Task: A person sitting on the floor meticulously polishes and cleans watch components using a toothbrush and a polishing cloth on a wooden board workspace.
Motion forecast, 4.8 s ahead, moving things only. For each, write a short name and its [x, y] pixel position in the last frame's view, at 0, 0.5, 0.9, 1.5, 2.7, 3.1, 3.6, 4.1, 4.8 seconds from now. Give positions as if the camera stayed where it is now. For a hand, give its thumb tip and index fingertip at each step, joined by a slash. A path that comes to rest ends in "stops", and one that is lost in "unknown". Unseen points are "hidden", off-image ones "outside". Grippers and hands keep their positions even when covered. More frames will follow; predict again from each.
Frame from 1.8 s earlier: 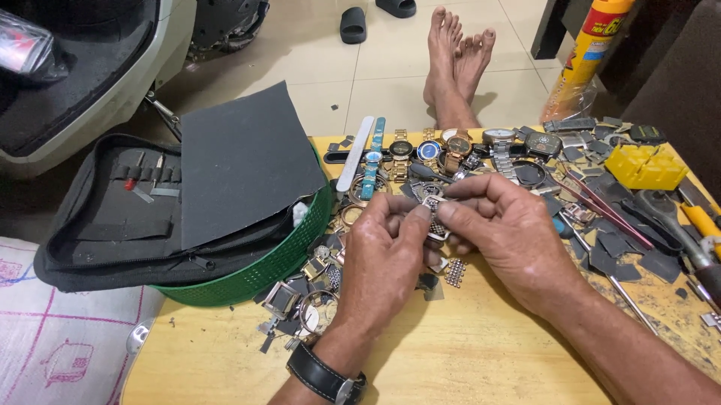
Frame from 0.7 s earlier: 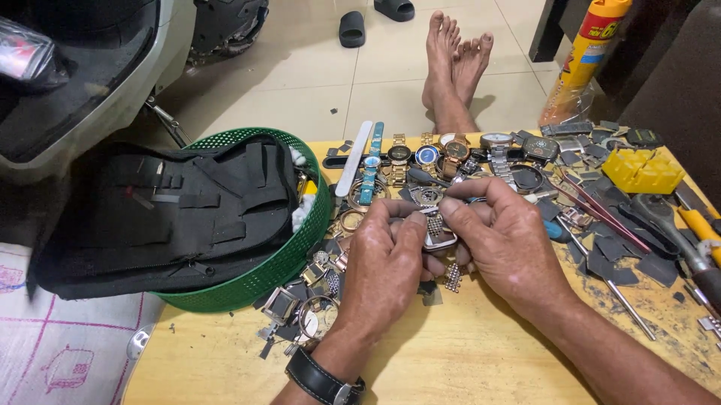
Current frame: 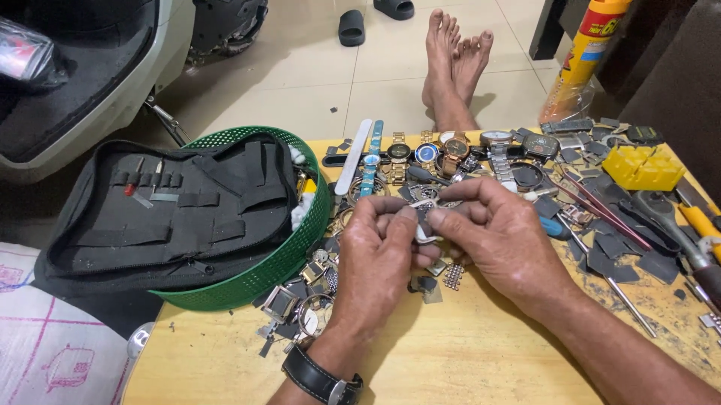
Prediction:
left hand: [410, 217]/[409, 203] [418, 225]/[409, 191] [420, 223]/[418, 197] [431, 227]/[427, 207] [421, 220]/[416, 212] [426, 223]/[424, 216] [421, 226]/[424, 222] [419, 224]/[423, 199] [415, 220]/[421, 197]
right hand: [441, 222]/[441, 196] [447, 220]/[448, 192] [441, 227]/[442, 201] [452, 206]/[452, 192] [452, 212]/[457, 193] [444, 214]/[449, 209] [452, 209]/[448, 200] [447, 224]/[442, 195] [447, 221]/[445, 191]

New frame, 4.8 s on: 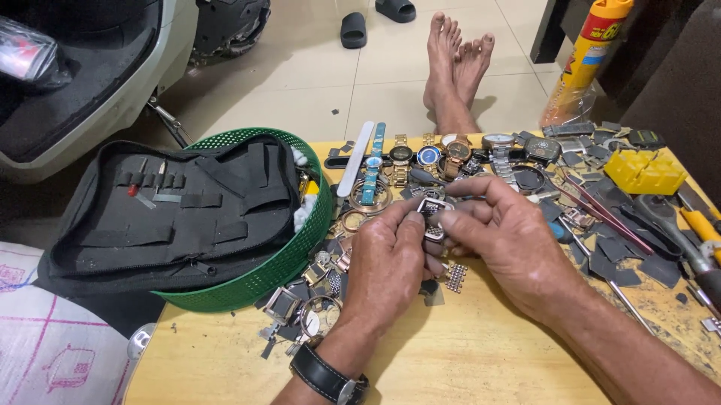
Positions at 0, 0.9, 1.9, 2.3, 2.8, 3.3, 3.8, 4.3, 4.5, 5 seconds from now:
square silver watch case with metal band: [434, 219] [439, 223] [439, 225] [440, 225] [439, 223] [437, 224] [435, 224] [442, 230] stops
left hand: [418, 220]/[424, 197] [420, 224]/[436, 204] [424, 221]/[435, 201] [423, 219]/[432, 202] [425, 219]/[424, 211] [428, 223]/[429, 201] [424, 217]/[421, 211] [434, 225]/[432, 209] stops
right hand: [450, 222]/[448, 192] [459, 203]/[454, 202] [456, 207]/[451, 191] [458, 201]/[453, 192] [457, 205]/[455, 191] [456, 218]/[452, 194] [455, 215]/[456, 195] [453, 216]/[452, 204] [454, 205]/[452, 200] [451, 209]/[457, 191]

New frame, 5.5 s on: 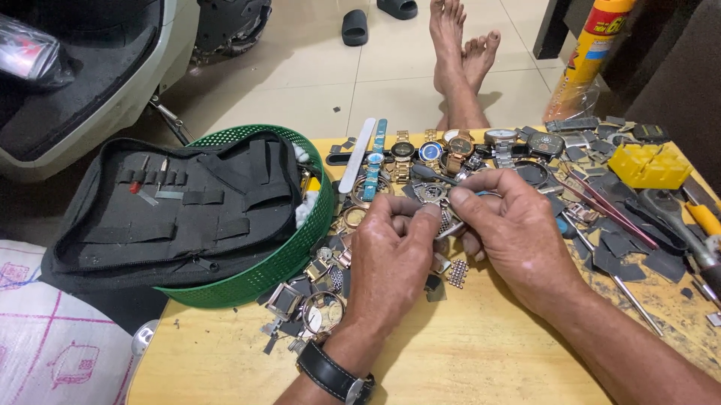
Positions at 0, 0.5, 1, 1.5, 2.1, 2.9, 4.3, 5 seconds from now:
left hand: [432, 213]/[427, 216] [435, 224]/[437, 212] [427, 218]/[422, 191] [433, 221]/[438, 196] [436, 221]/[435, 199] [442, 224]/[435, 199] [436, 222]/[437, 200] [434, 220]/[431, 200]
right hand: [458, 201]/[460, 189] [459, 200]/[457, 201] [447, 220]/[447, 201] [451, 211]/[452, 205] [454, 206]/[458, 200] [464, 197]/[462, 196] [458, 201]/[460, 191] [452, 207]/[456, 208]

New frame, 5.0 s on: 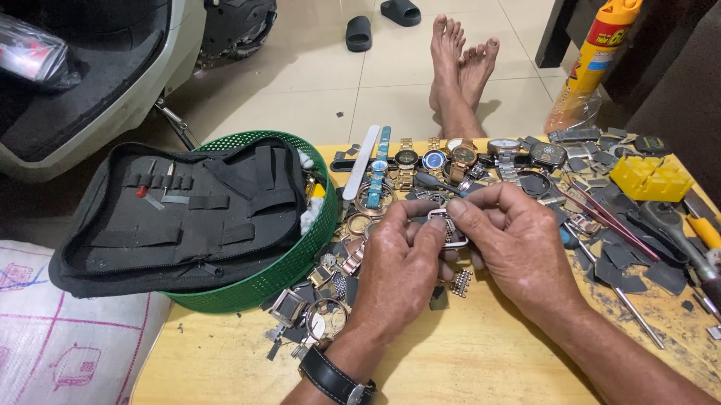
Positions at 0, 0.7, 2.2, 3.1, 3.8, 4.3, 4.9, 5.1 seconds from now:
square silver watch case with metal band: [448, 228] [448, 228] [447, 230] [458, 249] [450, 244] [452, 238] [457, 234] [452, 238]
right hand: [456, 214]/[460, 214] [464, 215]/[465, 206] [455, 218]/[456, 202] [455, 216]/[454, 213] [455, 228]/[447, 204] [459, 215]/[456, 203] [467, 214]/[462, 205] [459, 217]/[456, 201]

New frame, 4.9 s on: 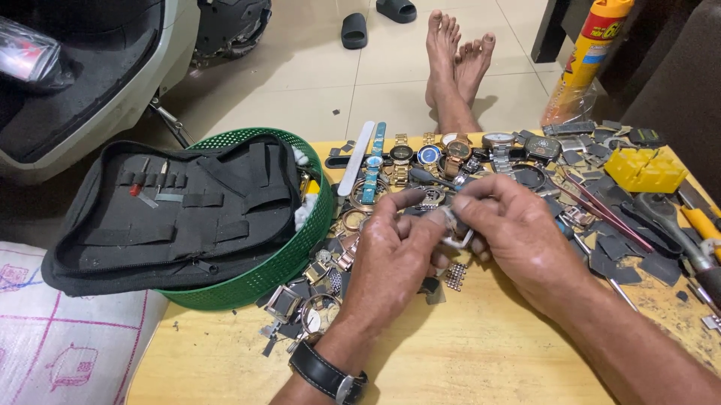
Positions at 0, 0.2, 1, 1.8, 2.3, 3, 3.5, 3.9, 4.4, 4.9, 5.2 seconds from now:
square silver watch case with metal band: [453, 228] [447, 233] [440, 231] [449, 219] [449, 232] [451, 238] [442, 234] [442, 234] [444, 235] [446, 237] [445, 244]
left hand: [438, 220]/[420, 193] [426, 225]/[424, 199] [419, 218]/[418, 194] [446, 232]/[438, 211] [426, 225]/[424, 196] [426, 227]/[431, 203] [417, 218]/[419, 195] [420, 218]/[418, 196] [428, 220]/[417, 194] [430, 219]/[441, 210] [426, 214]/[436, 206]
right hand: [462, 209]/[457, 200] [455, 212]/[451, 195] [446, 221]/[440, 201] [468, 196]/[464, 190] [453, 213]/[450, 198] [456, 217]/[449, 211] [451, 231]/[435, 218] [447, 223]/[435, 214] [446, 224]/[449, 224] [448, 219]/[443, 218] [446, 225]/[442, 217]

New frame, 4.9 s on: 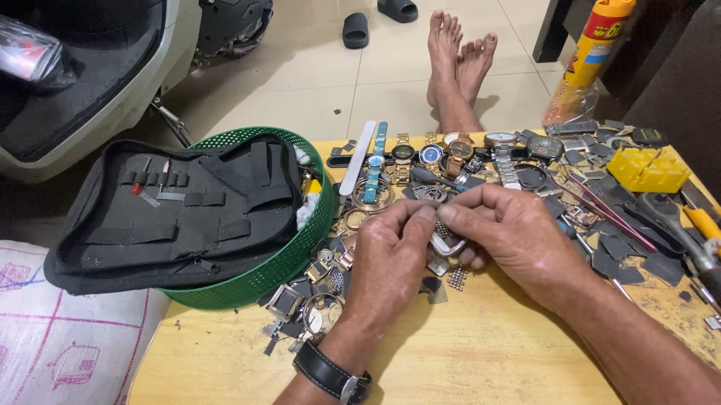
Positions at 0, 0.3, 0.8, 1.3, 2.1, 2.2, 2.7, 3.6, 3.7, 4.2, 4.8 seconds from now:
square silver watch case with metal band: [447, 236] [446, 243] [446, 230] [453, 236] [453, 243] [448, 237] [447, 227] [405, 208] [397, 206] [410, 209] [442, 222]
short metal watch band link piece: [456, 277] [456, 277] [456, 277] [456, 277] [456, 277] [456, 277] [456, 277] [491, 258] [496, 256] [514, 246] hidden
left hand: [430, 218]/[442, 209] [427, 213]/[437, 205] [428, 222]/[435, 203] [432, 225]/[433, 201] [428, 220]/[431, 201] [423, 217]/[426, 198] [437, 222]/[438, 197] [398, 201]/[392, 182] [392, 199]/[385, 179] [408, 206]/[398, 181] [426, 220]/[436, 196]
right hand: [449, 218]/[444, 217] [447, 224]/[443, 216] [452, 214]/[447, 209] [451, 209]/[446, 209] [452, 217]/[447, 222] [457, 222]/[439, 222] [477, 199]/[467, 198] [482, 273]/[484, 274] [512, 265]/[518, 264] [528, 264]/[539, 272] [461, 202]/[459, 179]

